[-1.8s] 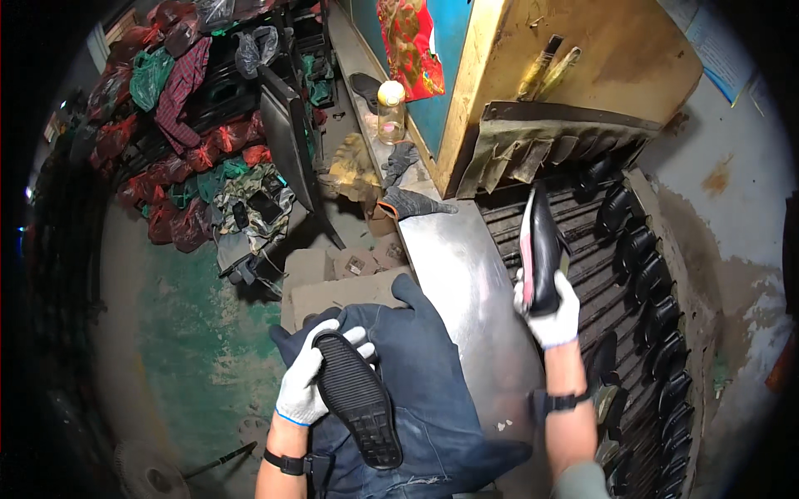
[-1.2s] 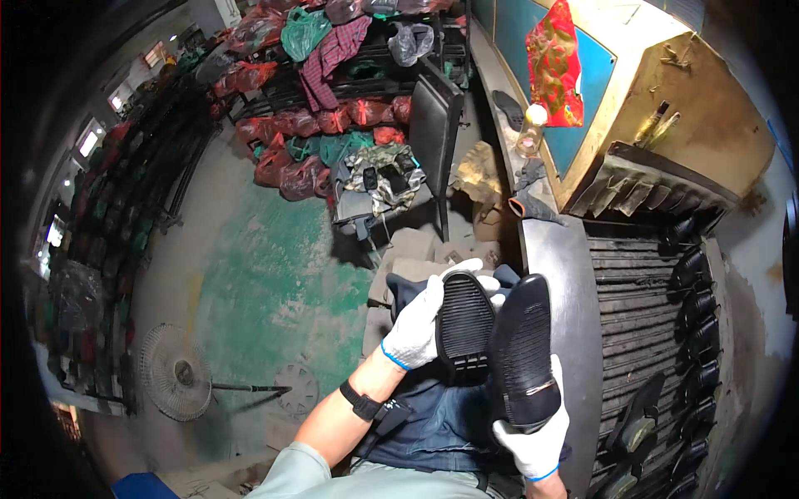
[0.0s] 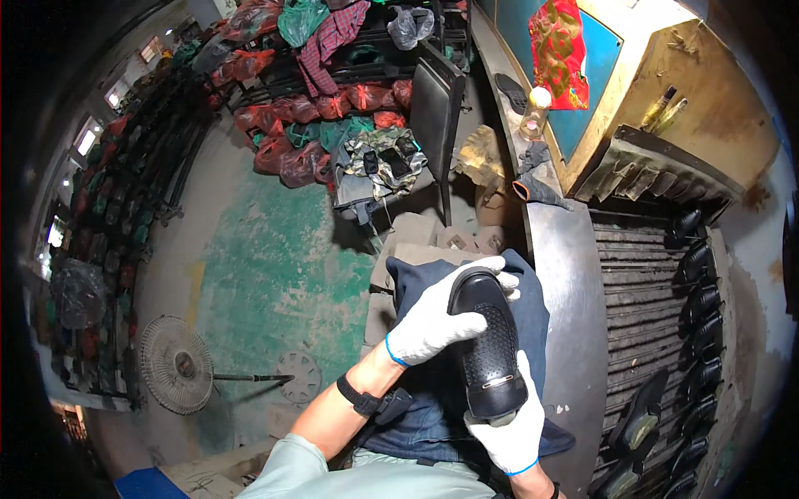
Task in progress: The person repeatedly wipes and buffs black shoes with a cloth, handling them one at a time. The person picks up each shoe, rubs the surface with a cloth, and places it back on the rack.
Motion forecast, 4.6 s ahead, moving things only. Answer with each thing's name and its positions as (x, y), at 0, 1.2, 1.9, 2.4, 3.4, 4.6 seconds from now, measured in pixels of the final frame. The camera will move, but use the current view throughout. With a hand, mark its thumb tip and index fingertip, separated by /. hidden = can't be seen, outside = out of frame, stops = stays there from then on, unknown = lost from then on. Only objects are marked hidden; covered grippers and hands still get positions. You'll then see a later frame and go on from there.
black loafer on a green last: (488, 346) (466, 323) (471, 319) (487, 330) (500, 355) (499, 363)
black rubber shoe sole: (454, 327) hidden (521, 336) (515, 334) (536, 351) (534, 357)
left hand: (482, 310)/(497, 262) (412, 283)/(435, 275) (440, 326)/(456, 305) (469, 309)/(483, 300) (495, 351)/(484, 316) (493, 363)/(502, 355)
right hand: (470, 418)/(520, 357) (515, 377)/(489, 357) (564, 348)/(553, 299) (544, 333)/(522, 304) (553, 355)/(539, 324) (539, 369)/(540, 350)

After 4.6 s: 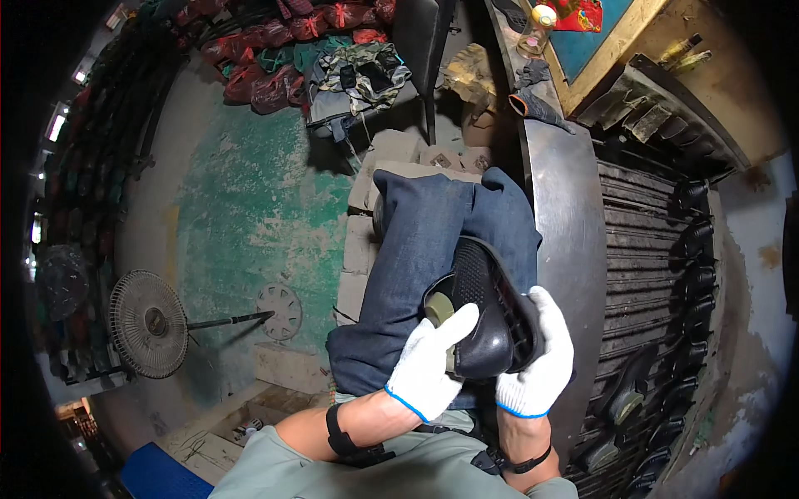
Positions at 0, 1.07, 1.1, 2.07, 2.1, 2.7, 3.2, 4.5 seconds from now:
black loafer on a green last: (474, 314) (456, 316) (455, 314) (454, 303) (453, 300) (514, 299) (499, 311) (492, 300)
black rubber shoe sole: (518, 312) (486, 323) (485, 323) (483, 308) (483, 307) (486, 300) (471, 312) (463, 303)
left hand: (467, 315)/(479, 305) (454, 357)/(441, 300) (452, 356)/(440, 299) (452, 339)/(431, 289) (455, 338)/(429, 283) (455, 279)/(460, 235) (463, 246)/(460, 206) (487, 265)/(460, 219)
right hand: (523, 328)/(525, 303) (516, 294)/(502, 276) (517, 292)/(503, 274) (507, 263)/(497, 236) (501, 271)/(499, 242) (535, 316)/(484, 298) (517, 330)/(471, 314) (500, 316)/(479, 297)

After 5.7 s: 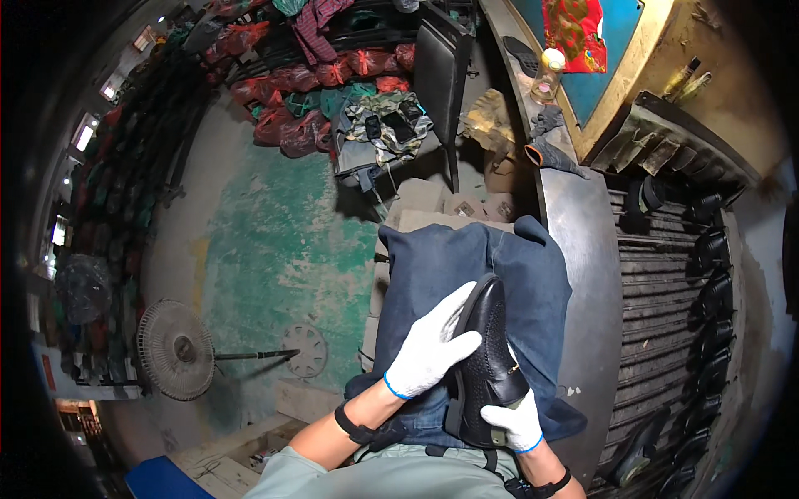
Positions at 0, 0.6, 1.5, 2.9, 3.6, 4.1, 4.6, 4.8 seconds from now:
black loafer on a green last: (488, 362) (502, 375) (482, 380) (492, 337) (614, 310) (652, 321) (667, 318) (665, 334)
black rubber shoe sole: (457, 368) (475, 374) (452, 380) hidden hidden hidden hidden hidden
left hand: (481, 341)/(474, 287) (492, 347)/(484, 288) (469, 348)/(477, 284) (501, 309)/(495, 262) (446, 271)/(476, 277) (450, 270)/(477, 276) (479, 285)/(486, 278) (491, 291)/(494, 280)
right hand: (482, 413)/(494, 350) (509, 419)/(483, 373) (487, 435)/(481, 368) (470, 402)/(531, 349) (575, 361)/(638, 341) (625, 344)/(660, 343) (660, 323)/(682, 324) (641, 243)/(677, 234)

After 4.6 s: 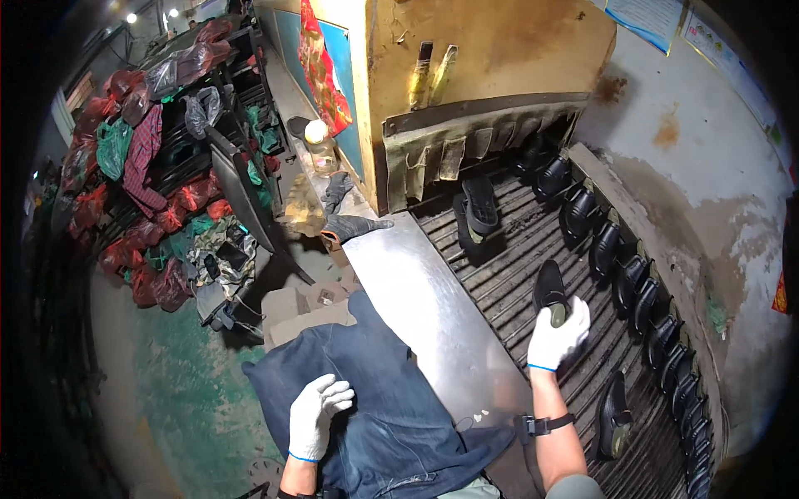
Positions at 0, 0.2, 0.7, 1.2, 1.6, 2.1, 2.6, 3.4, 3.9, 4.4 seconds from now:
black loafer on a green last: (551, 297) (558, 312) stops
black loafer on a green last: (471, 228) (471, 228) (471, 228) (487, 217) (510, 307) (466, 357) (377, 391) (345, 404) (339, 404) (326, 397)
black rubber shoe sole: (481, 205) (481, 205) (348, 359) (334, 415) (346, 412) (339, 417) (332, 379) (325, 401) (318, 393) hidden
left hand: (318, 391)/(331, 376) (330, 391)/(337, 375) (316, 353)/(345, 328) (303, 407)/(321, 385) (302, 378)/(312, 342) (273, 379)/(295, 343) (276, 368)/(303, 330) (265, 382)/(296, 333) (306, 400)/(296, 332) (298, 381)/(279, 333)
right hand: (542, 310)/(568, 296) (478, 253)/(511, 222) (405, 369)/(412, 333) (485, 230)/(494, 223) (513, 323)/(480, 310) (485, 384)/(429, 407) (398, 460)/(411, 394) (385, 467)/(389, 402) (376, 465)/(382, 401) (359, 458)/(365, 396)

